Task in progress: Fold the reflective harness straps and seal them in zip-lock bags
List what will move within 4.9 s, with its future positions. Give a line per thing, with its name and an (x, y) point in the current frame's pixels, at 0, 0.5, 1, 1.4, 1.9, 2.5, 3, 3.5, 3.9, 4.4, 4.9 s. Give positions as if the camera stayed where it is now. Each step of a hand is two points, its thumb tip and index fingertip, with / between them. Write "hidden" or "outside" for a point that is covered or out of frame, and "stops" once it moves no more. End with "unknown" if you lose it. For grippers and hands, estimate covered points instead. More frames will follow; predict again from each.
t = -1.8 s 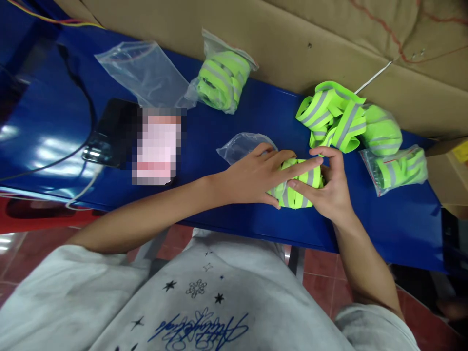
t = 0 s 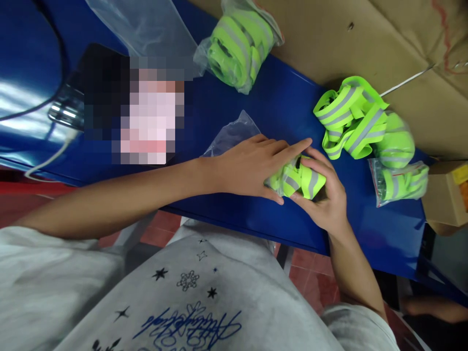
neon reflective harness: (296, 178) (297, 173) (288, 171) (284, 172) (259, 171) (267, 167) (303, 191) (286, 191) (278, 185) (275, 193) (276, 196)
clear zip-lock bag: (240, 141) (238, 143) (240, 150) (238, 156) (259, 171) (271, 170) (308, 183) (287, 183) (280, 176) (276, 184) (275, 188)
left hand: (282, 196)/(312, 143) (287, 190)/(311, 139) (284, 178)/(323, 155) (289, 181)/(311, 142) (287, 202)/(331, 173) (272, 189)/(304, 163) (346, 184)/(348, 173) (300, 148)/(299, 164) (280, 129)/(293, 147) (295, 153)/(294, 159) (287, 146)/(298, 156)
right hand: (287, 197)/(301, 164) (287, 183)/(311, 161) (293, 175)/(304, 166) (292, 184)/(284, 180) (294, 184)/(290, 185) (280, 193)/(271, 187) (343, 206)/(367, 160) (329, 173)/(329, 184) (326, 164)/(323, 172) (319, 168)/(320, 176) (311, 173)/(313, 179)

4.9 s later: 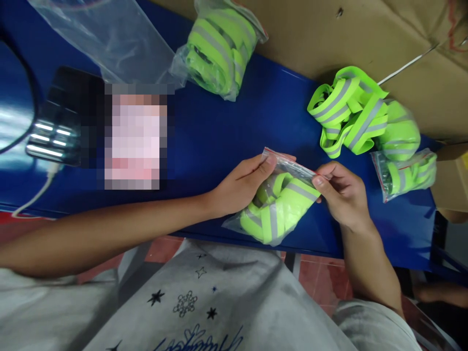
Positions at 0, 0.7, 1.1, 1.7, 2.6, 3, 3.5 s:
neon reflective harness: (276, 207) (275, 216) (272, 219) (272, 228) (294, 228) (275, 95) (287, 70)
clear zip-lock bag: (275, 198) (273, 207) (271, 212) (272, 220) (297, 225) (279, 96) (293, 66)
left hand: (282, 156)/(296, 162) (289, 165)/(297, 175) (289, 175)/(291, 181) (294, 185)/(286, 189) (294, 231)/(303, 161) (280, 73)/(293, 22) (288, 122)/(295, 95)
right hand: (311, 178)/(314, 183) (303, 184)/(307, 190) (297, 187)/(301, 191) (288, 193)/(293, 193) (344, 163)/(324, 175) (339, 176)/(325, 179) (319, 174)/(310, 175)

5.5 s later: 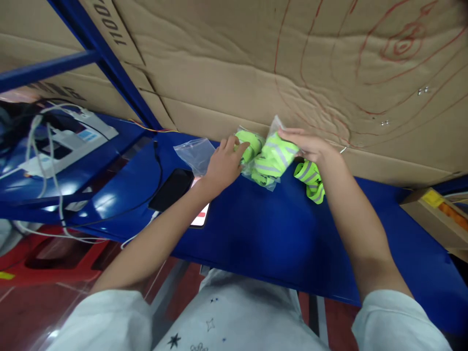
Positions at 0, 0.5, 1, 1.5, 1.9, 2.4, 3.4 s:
neon reflective harness: (311, 179) (320, 177) (316, 200) (309, 256) (279, 234) stops
left hand: (240, 165)/(248, 145) (267, 200)/(272, 185) (286, 211)/(299, 196) (308, 217)/(320, 220) (281, 207)/(276, 188) (277, 212)/(282, 201) (259, 281)/(260, 254)

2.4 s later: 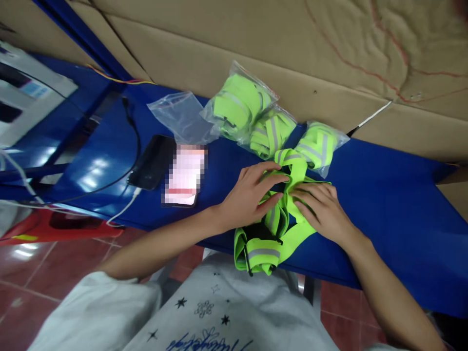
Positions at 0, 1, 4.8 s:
left hand: (281, 195)/(288, 181) (255, 269)/(257, 239) unknown
right hand: (301, 205)/(293, 196) (313, 196)/(309, 189) (306, 226)/(304, 216)

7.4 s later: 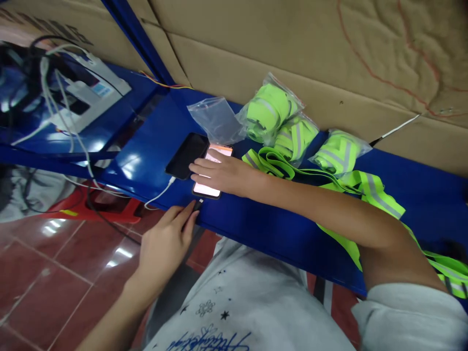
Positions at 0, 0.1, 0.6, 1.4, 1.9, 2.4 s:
black charging cable: (117, 228) (116, 225) (106, 235) (102, 234) (107, 228) (107, 226)
smartphone with lit screen: (213, 173) (211, 173) (207, 174) (200, 190) stops
left hand: (197, 215)/(195, 204) (197, 212)/(195, 199) (184, 222)/(182, 209) (179, 231)/(176, 223) (181, 230)/(180, 222) (185, 227)/(183, 224)
right hand: (210, 177)/(197, 176) (203, 177)/(193, 177) (195, 179)/(192, 183) (208, 208)/(190, 201) (206, 208)/(193, 201) (208, 209)/(195, 199)

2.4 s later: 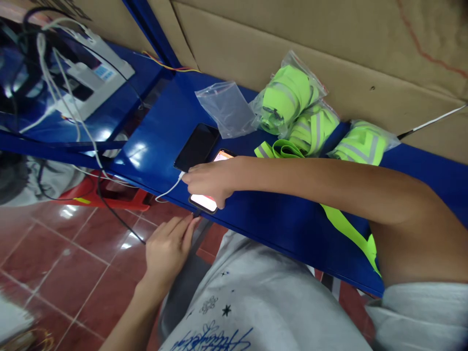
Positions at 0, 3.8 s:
neon reflective harness: (339, 216) (364, 213)
black charging cable: (121, 219) (173, 236)
smartphone with lit screen: (212, 183) (225, 157)
left hand: (197, 220)/(194, 217) (274, 202)/(282, 198)
right hand: (219, 203)/(206, 192) outside

